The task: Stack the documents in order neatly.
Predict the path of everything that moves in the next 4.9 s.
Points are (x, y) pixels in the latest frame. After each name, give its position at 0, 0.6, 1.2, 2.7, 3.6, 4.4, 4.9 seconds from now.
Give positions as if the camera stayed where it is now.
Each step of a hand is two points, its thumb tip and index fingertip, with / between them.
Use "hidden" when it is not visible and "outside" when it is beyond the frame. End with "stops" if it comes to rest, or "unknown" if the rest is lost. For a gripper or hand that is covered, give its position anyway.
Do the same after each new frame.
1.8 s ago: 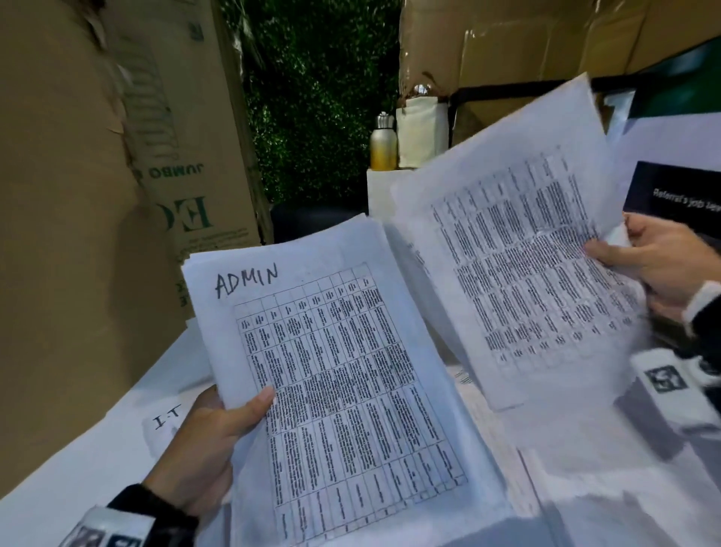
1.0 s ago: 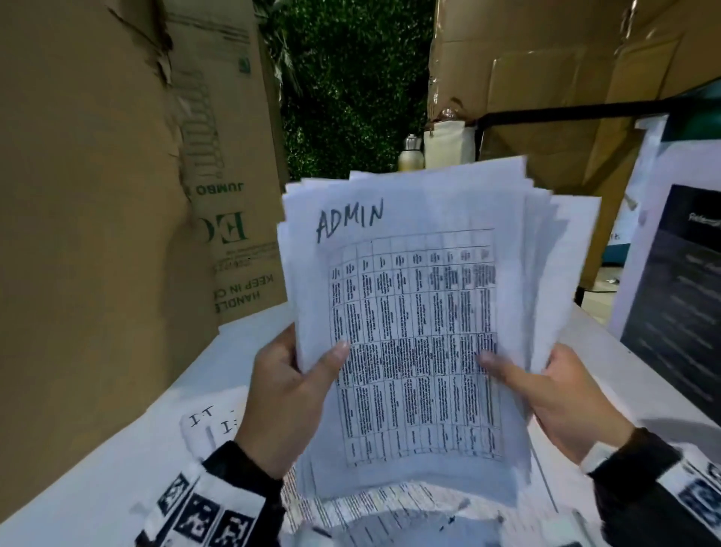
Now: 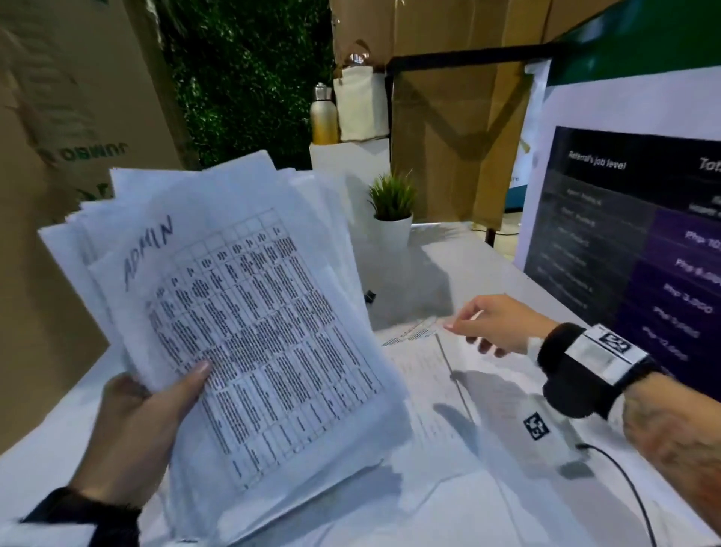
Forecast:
paper stack marked ADMIN: (242, 344) (226, 363) (199, 359) (259, 331) (308, 321) (291, 349) (259, 348)
sheet with faint printed columns: (541, 462) (548, 438) (476, 372) (415, 250) hidden hidden hidden
left hand: (200, 360)/(207, 350) (181, 382)/(197, 363) (156, 385)/(168, 363) (228, 362)/(243, 342) (260, 359)/(237, 310) (229, 350)/(223, 330) unknown
right hand: (441, 323)/(458, 327) (479, 367)/(474, 330) (448, 255)/(446, 258) (471, 266)/(466, 253) (363, 290)/(366, 271) (345, 324)/(349, 315) (434, 382)/(420, 326)

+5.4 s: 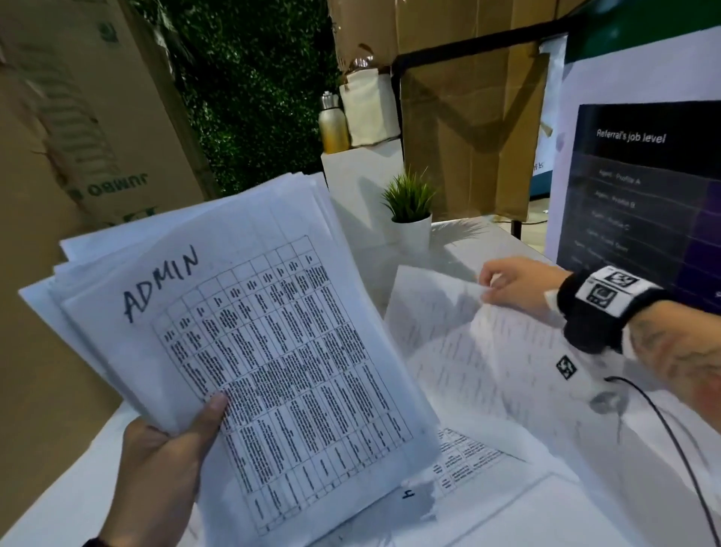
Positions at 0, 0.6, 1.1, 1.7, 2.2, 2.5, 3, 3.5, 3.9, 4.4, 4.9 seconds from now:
paper stack marked ADMIN: (265, 367) (248, 365) (225, 360) (331, 360) (365, 310) (339, 278) (312, 385) (296, 375) (313, 389) (276, 485) (285, 485)
sheets with faint printed lists: (490, 367) (502, 399) (492, 411) (484, 261) hidden hidden hidden hidden hidden hidden hidden
left hand: (221, 398)/(212, 387) (207, 399)/(209, 387) (198, 396)/(209, 397) (278, 377)/(283, 376) (297, 338)/(303, 321) (259, 323)/(218, 280) (257, 420)/(234, 397) (192, 323)/(184, 343) (239, 437)/(247, 449) (204, 519)/(208, 511) (216, 517)/(219, 506)
right hand: (479, 297)/(484, 297) (492, 327)/(494, 332) (455, 355)/(435, 337) (540, 230)/(526, 225) (480, 264)/(437, 286) (410, 331)/(410, 283) (381, 398)/(378, 351) (357, 329)/(341, 312) (351, 356)/(343, 353) (346, 395)/(346, 344) (338, 399)/(349, 354)

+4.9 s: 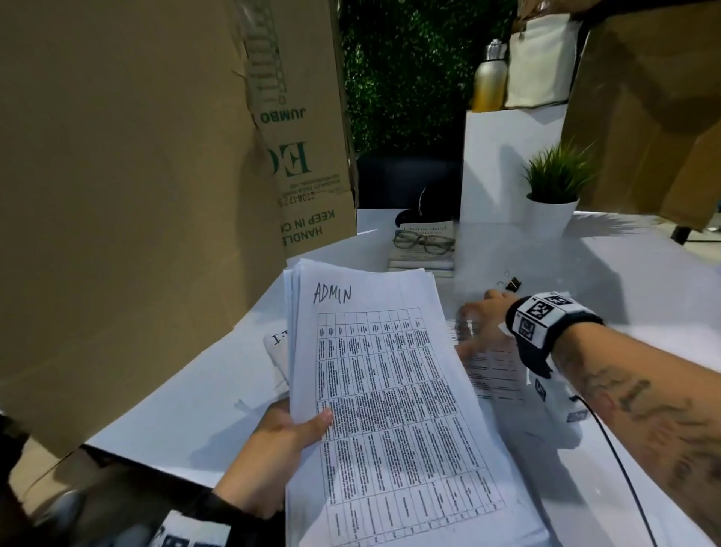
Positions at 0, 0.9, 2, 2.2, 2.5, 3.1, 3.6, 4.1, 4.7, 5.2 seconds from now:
paper stack marked ADMIN: (394, 412) (387, 390) (369, 376) (380, 385) (389, 389) (375, 357) (381, 341) (415, 309) (507, 282) (501, 317)
printed table sheet: (490, 372) (489, 328) hidden hidden hidden hidden hidden hidden hidden hidden
printed table sheet: hidden hidden (476, 368) (476, 364) (480, 369) (553, 373) (559, 304) (540, 243) hidden hidden
left hand: (337, 414)/(336, 407) (328, 403)/(328, 381) (319, 377)/(323, 362) (326, 387)/(332, 367) (331, 388)/(334, 373) (330, 355)/(327, 339) (331, 345)/(322, 313) (372, 329)/(395, 329) (433, 301)/(417, 262) (426, 335)/(419, 303)
right hand: (450, 357)/(461, 320) (488, 330)/(487, 311) (500, 355)/(524, 316) (489, 353)/(522, 320) (484, 348)/(514, 329) (638, 351)/(642, 350) (697, 315)/outside (651, 383)/(642, 375) outside/(652, 305) (588, 335)/(582, 293)

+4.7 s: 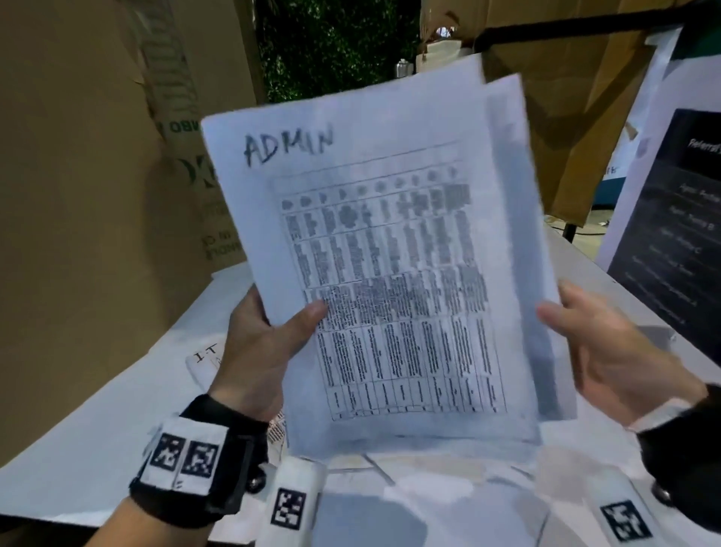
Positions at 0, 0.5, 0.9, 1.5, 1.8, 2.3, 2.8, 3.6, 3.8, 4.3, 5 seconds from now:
paper stack marked ADMIN: (389, 282) (381, 315) (354, 307) (332, 323) (331, 319) (261, 401) (271, 421) (265, 415) (263, 412) (262, 414) (249, 405)
printed text sheets: hidden hidden hidden hidden hidden (448, 367) (448, 364) (496, 363) (488, 415) (473, 422) (396, 335)
left hand: (327, 305)/(317, 269) (315, 338)/(309, 308) (291, 307)/(273, 264) (284, 311)/(263, 266) (279, 340)/(285, 326) (217, 418)/(218, 396) (226, 451)/(234, 417) (214, 456)/(227, 412) (222, 437)/(223, 410) (233, 434)/(225, 414) (217, 426)/(193, 407)
right hand: (546, 312)/(503, 293) (453, 323)/(444, 287) (439, 304)/(422, 251) (372, 305)/(386, 269) (351, 283)/(392, 281) (450, 342)/(462, 311) (483, 325)/(497, 320) (477, 276)/(485, 286) (443, 344)/(429, 330) (441, 363)/(433, 349) (394, 304)/(394, 300)

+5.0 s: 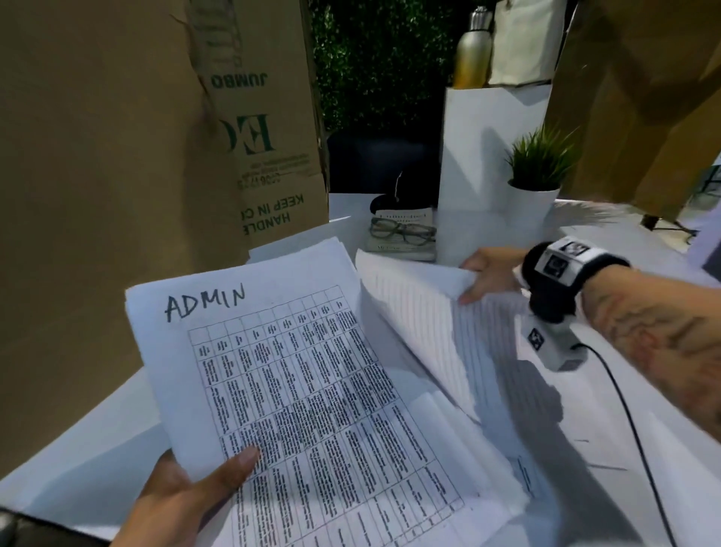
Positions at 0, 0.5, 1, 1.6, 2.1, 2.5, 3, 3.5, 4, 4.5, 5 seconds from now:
paper stack marked ADMIN: (310, 423) (314, 420) (312, 409) (428, 326) (498, 306) (490, 315) (451, 341) (436, 333) (456, 342) (382, 327) (345, 433)
printed text sheets: (462, 338) (490, 366) (574, 265) hidden hidden hidden hidden hidden hidden hidden hidden
table sheet marked ADMIN: (472, 381) (472, 381) (472, 381) (472, 381) (472, 381) (472, 381) (472, 381) (472, 381) (472, 381) (472, 381) (498, 407)
left hand: (274, 450)/(244, 420) (262, 467)/(256, 417) (268, 437)/(244, 397) (374, 352)/(359, 309) (432, 332)/(403, 282) (423, 333)/(377, 303) (395, 330)/(376, 278) (352, 342)/(339, 304) (345, 250)/(354, 209) (309, 356)/(326, 353) (276, 459)/(281, 460)
right hand: (463, 302)/(461, 296) (499, 329)/(507, 308) (642, 236)/(628, 218) (612, 321)/(572, 309) (616, 326)/(599, 296) (624, 322)/(603, 280) (576, 331)/(536, 281) (563, 309)/(533, 269) (570, 230)/(559, 182) (538, 311)/(522, 321) (534, 365)/(566, 297)

